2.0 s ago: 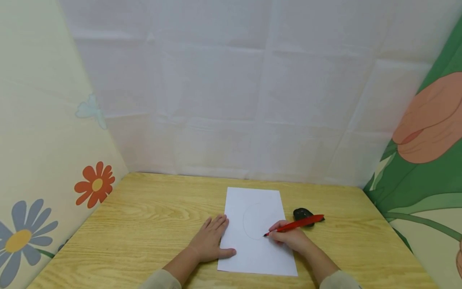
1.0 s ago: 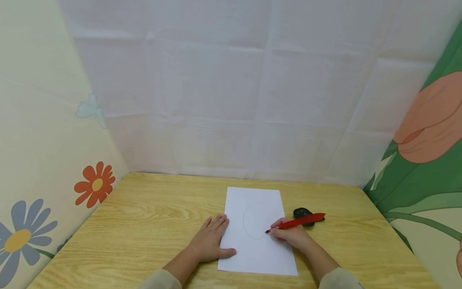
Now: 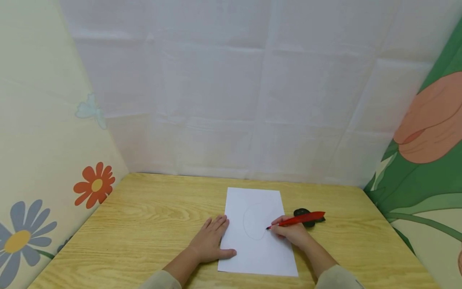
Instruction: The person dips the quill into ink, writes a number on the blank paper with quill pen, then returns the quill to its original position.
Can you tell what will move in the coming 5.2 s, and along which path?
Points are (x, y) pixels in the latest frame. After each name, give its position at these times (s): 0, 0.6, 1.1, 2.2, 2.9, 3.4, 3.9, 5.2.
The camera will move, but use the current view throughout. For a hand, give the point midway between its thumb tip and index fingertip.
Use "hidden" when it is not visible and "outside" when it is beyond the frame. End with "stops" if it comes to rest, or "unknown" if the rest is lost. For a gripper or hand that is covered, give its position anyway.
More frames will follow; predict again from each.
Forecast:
red feather quill pen: (297, 220) (296, 218) (296, 217) (293, 215) (292, 213) (290, 213) (289, 211) (284, 210)
right hand: (263, 227) (264, 225) (263, 224) (262, 220) (261, 219) (259, 218) (258, 217) (254, 216)

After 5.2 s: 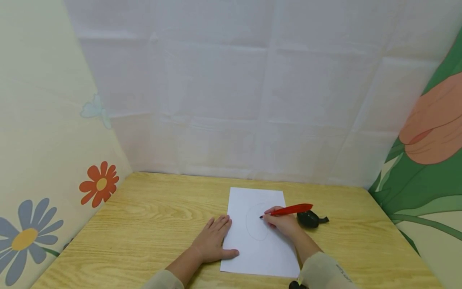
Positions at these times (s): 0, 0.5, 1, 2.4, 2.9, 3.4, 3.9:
red feather quill pen: (287, 210) (285, 210) (283, 210) (278, 210) stops
right hand: (256, 216) (254, 215) (253, 215) (247, 215) (246, 215) stops

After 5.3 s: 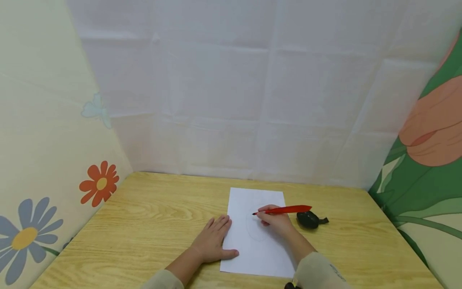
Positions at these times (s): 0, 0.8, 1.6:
red feather quill pen: (283, 210) (298, 213) (314, 215)
right hand: (249, 213) (262, 211) (275, 213)

